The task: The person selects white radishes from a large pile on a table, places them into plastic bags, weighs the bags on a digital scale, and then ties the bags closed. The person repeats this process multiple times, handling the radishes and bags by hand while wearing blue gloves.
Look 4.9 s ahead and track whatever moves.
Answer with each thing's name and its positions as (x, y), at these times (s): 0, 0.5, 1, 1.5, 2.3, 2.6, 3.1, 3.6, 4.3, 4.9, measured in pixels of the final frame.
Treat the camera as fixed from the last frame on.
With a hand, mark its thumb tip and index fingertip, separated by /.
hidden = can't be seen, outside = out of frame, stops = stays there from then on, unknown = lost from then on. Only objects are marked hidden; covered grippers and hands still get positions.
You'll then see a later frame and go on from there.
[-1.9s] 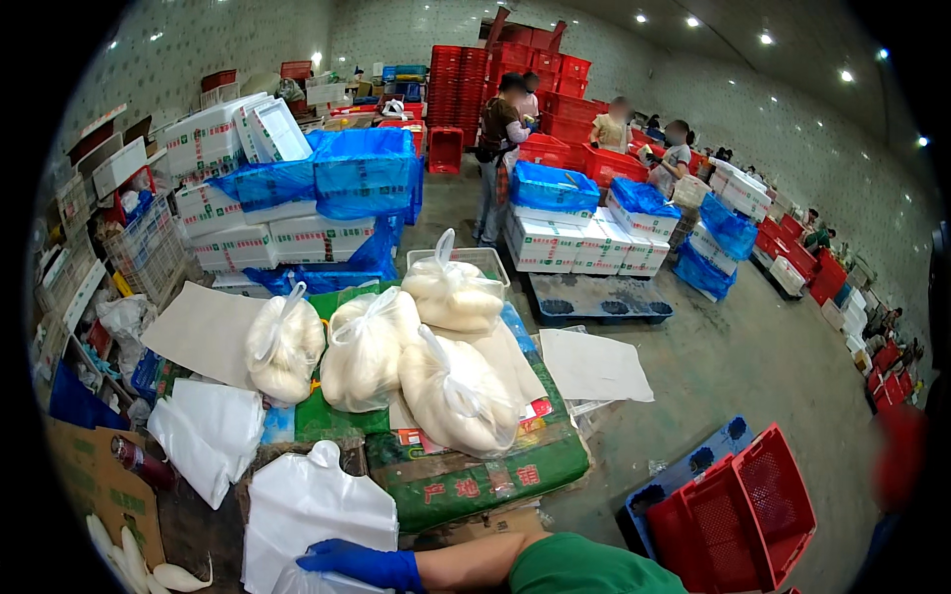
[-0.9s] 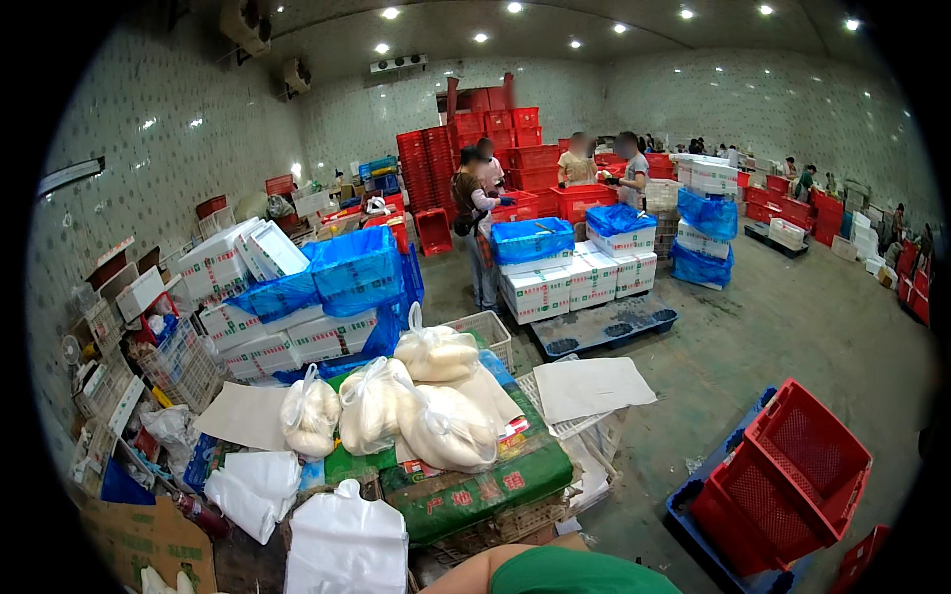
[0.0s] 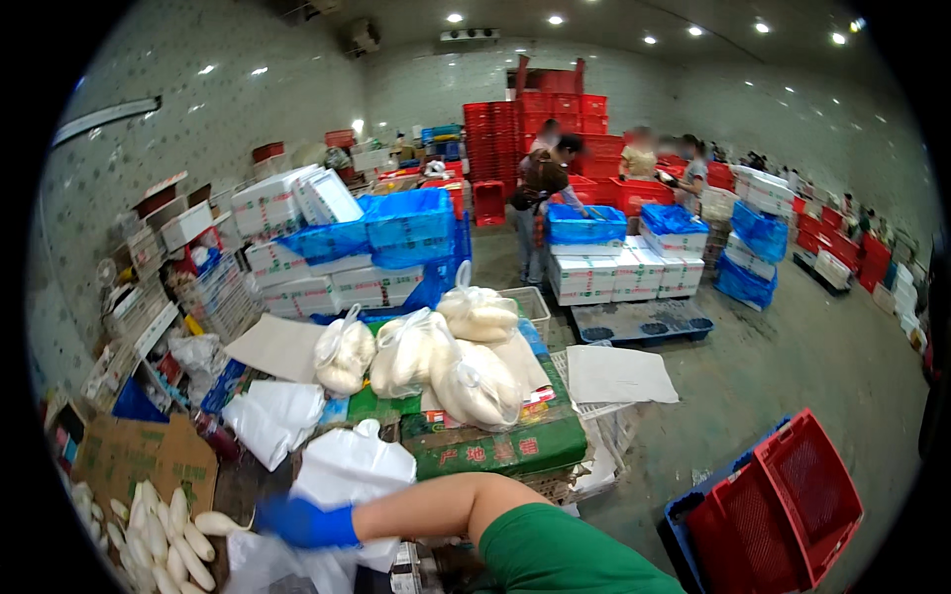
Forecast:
clear plastic bag: (290, 569) outside outside outside outside outside outside outside outside outside
right hand: (261, 522)/(246, 510) (296, 581)/(294, 584) outside outside unknown

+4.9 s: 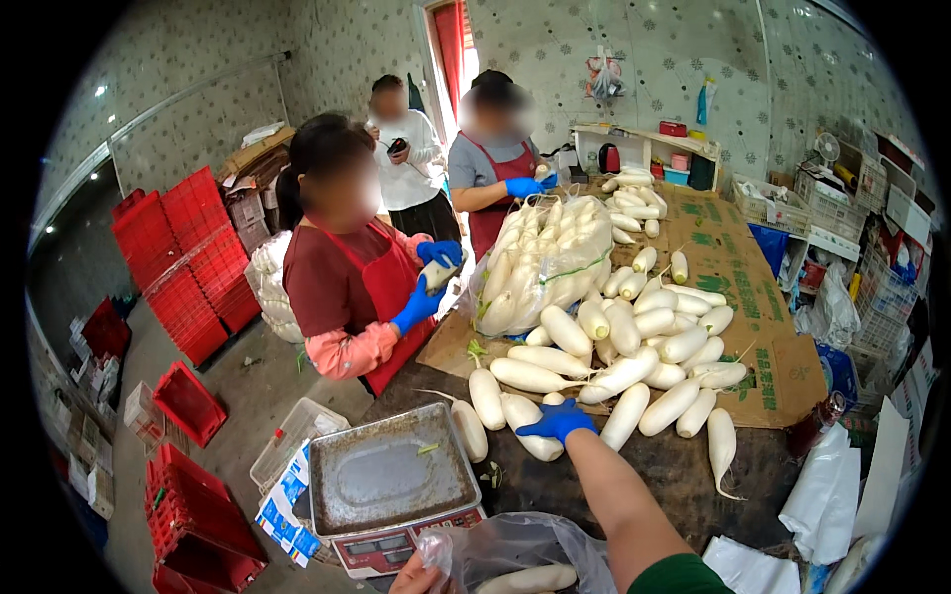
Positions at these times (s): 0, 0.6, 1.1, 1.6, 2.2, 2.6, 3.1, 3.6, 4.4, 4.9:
clear plastic bag: (520, 557) (522, 569) (528, 590) outside outside outside (577, 572) (580, 574) (569, 573) (567, 585)
white radish: (528, 581) (524, 591) outside hidden hidden hidden hidden hidden hidden hidden
white radish: (532, 426) (557, 523) (644, 539) outside hidden hidden hidden hidden hidden hidden
white radish: (556, 402) (582, 491) (627, 478) outside (536, 568) (577, 574) hidden hidden hidden hidden
white radish: (624, 416) (624, 416) (624, 416) (624, 416) (624, 416) (624, 416) (624, 416) (624, 416) (658, 440) (609, 516)
left hand: (432, 572)/(440, 549) (419, 584)/(428, 562) outside/(435, 593) outside outside/(431, 573) outside/(427, 563) (469, 585)/(483, 579) (478, 588)/(488, 586) outside outside
right hand: (523, 428)/(544, 406) (570, 526)/(572, 501) (627, 488)/(630, 463) (531, 593)/(521, 570) (598, 560)/(603, 540) (680, 549)/(699, 529) (697, 499)/(686, 481) (668, 420)/(670, 392) (634, 445)/(671, 411) (595, 572)/(586, 509)

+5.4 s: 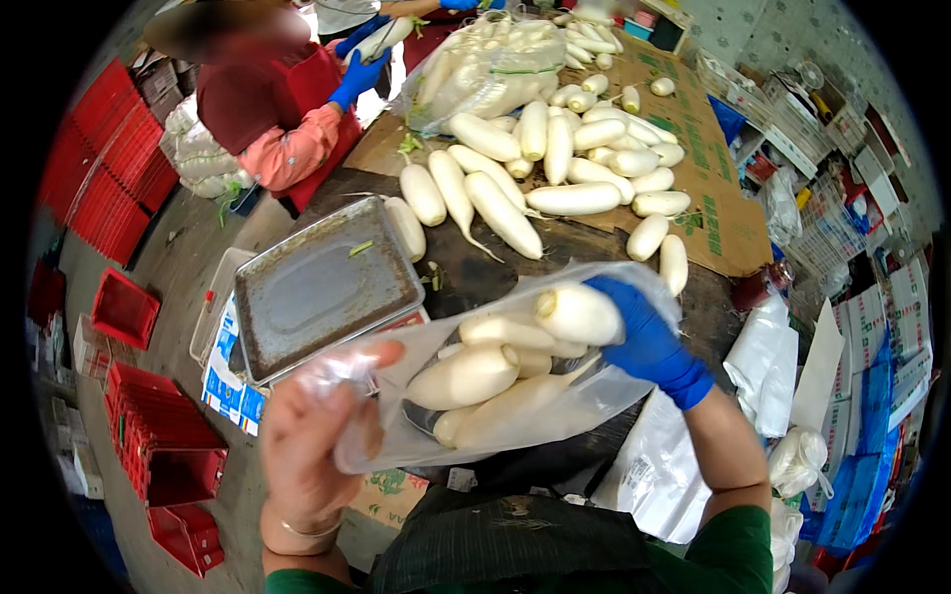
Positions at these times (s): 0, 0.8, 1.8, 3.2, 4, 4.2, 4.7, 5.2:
clear plastic bag: (498, 371) (266, 278) (269, 293) (303, 277) (269, 267) (256, 275) (280, 281) (298, 267)
white radish: (580, 313) (338, 200) (605, 292) (565, 325) stops
white radish: (572, 198) (572, 198) (572, 198) (577, 218) (249, 296) (284, 295) (283, 288) (298, 284)
white radish with long root: (505, 411) (306, 292) (566, 254) stops
left hand: (341, 391)/(380, 363) (137, 309)/(151, 280) (180, 273)/(172, 277) (196, 278)/(206, 272) (173, 281)/(186, 265) (167, 286)/(183, 272) (161, 269)/(133, 266) (194, 242)/(206, 240)
right hand: (603, 340)/(594, 285) (367, 219)/(342, 172) (605, 324)/(623, 279) (578, 252)/(599, 232) (275, 332)/(251, 269) (317, 299)/(279, 261) (363, 169)/(366, 120) (400, 161)/(401, 150)

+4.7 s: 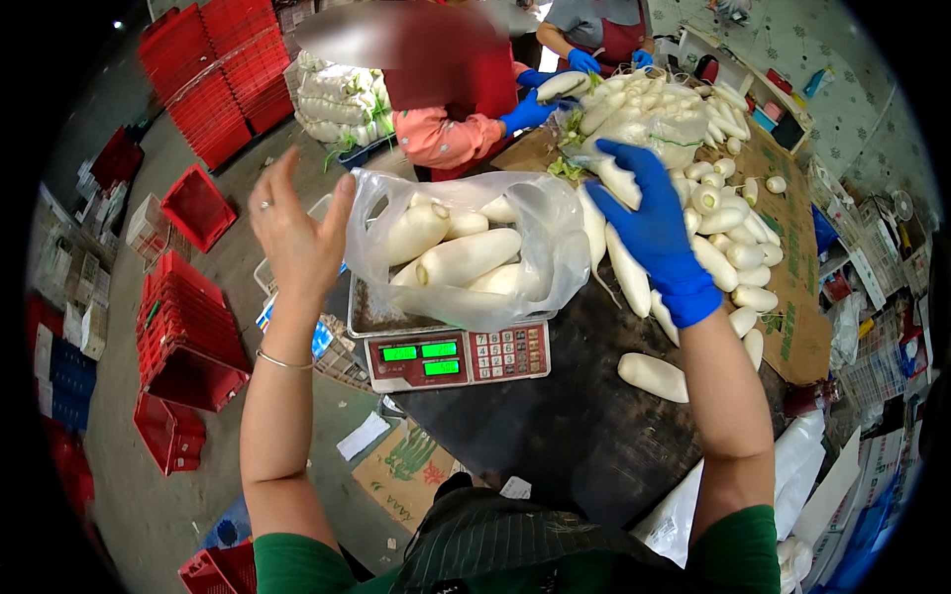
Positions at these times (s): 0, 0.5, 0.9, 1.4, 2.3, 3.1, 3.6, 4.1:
clear plastic bag: (468, 249) (478, 243) (687, 267) (657, 489) (591, 483) (607, 495) (737, 563) (763, 582)
left hand: (342, 180)/(305, 162) (381, 172)/(388, 176) (313, 34)/outside (591, 537)/(661, 476) (577, 380)/(572, 389) (682, 418)/(669, 427) (602, 427)/(603, 422) (633, 483)/(631, 481)
right hand: (592, 190)/(606, 148) (596, 190)/(595, 180) (919, 209)/(864, 109) (609, 552)/(604, 516) (637, 515)/(618, 512) (574, 485)/(599, 446) (788, 560)/(785, 563) (659, 527)/(679, 520)

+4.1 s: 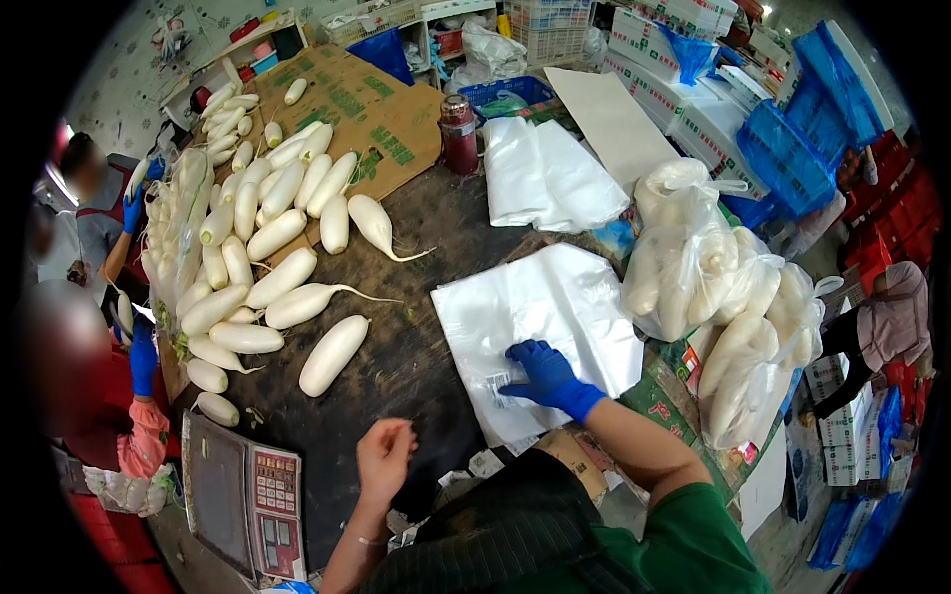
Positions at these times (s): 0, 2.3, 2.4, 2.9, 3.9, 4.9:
clear plastic bag: (535, 339) (316, 466) (333, 448) (315, 423) (275, 412) (248, 483)
white radish: (333, 355) (310, 282) (318, 390) (364, 447) (332, 437) hidden
white radish with long root: (302, 304) (302, 304) (302, 304) (293, 311) (290, 420) hidden
white radish: (281, 278) (281, 278) (281, 278) (281, 278) (286, 287) (260, 469)
white radish: hidden hidden hidden hidden (284, 317) (282, 433)
left hand: (407, 429)/(409, 427) (304, 475)/(306, 462) (310, 448)/(314, 438) (291, 440)/(296, 445) (256, 448)/(269, 434) (234, 518)/(244, 491)
right hand: (508, 382)/(512, 354) (310, 334)/(308, 320) (337, 436)/(315, 399) (305, 329)/(300, 290) (305, 300)/(296, 269) (274, 449)/(272, 423)

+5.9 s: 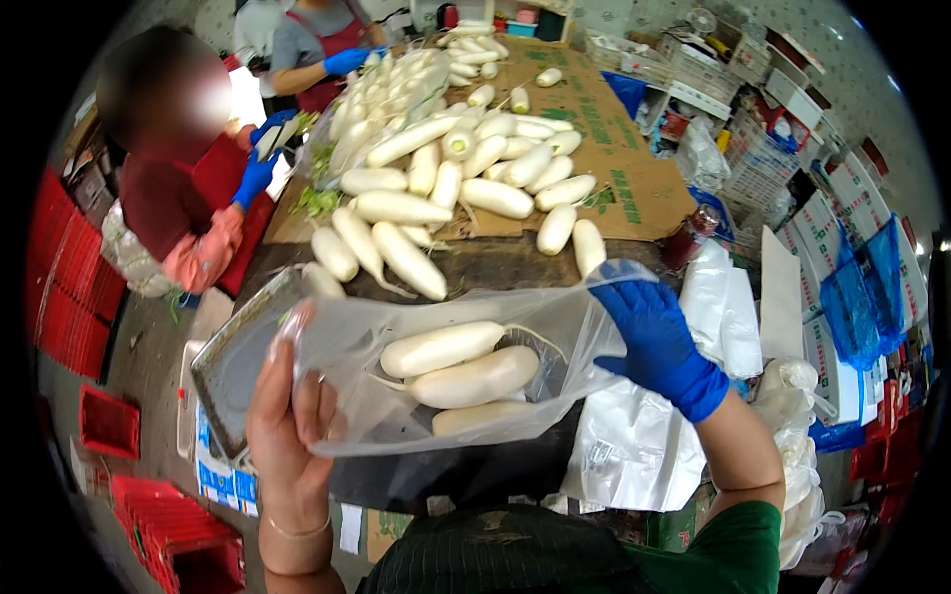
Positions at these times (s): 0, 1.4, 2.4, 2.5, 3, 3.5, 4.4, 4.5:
clear plastic bag: (461, 371) (490, 326) (128, 530) (153, 494) (164, 391) (210, 375) (211, 380) (202, 377)
short white radish: (556, 229) (472, 423) hidden hidden hidden hidden hidden hidden
white radish with long root: (590, 248) (576, 213) hidden hidden hidden hidden hidden hidden
left hand: (278, 351)/(317, 323) (397, 343)/(401, 308) unknown
right hand: (602, 357)/(596, 288) (568, 225)/(578, 179) (312, 430)/(309, 414) (283, 468)/(290, 475) (249, 211)/(252, 219) (275, 285)/(284, 289) (220, 252)/(215, 251) (215, 228)/(208, 228)

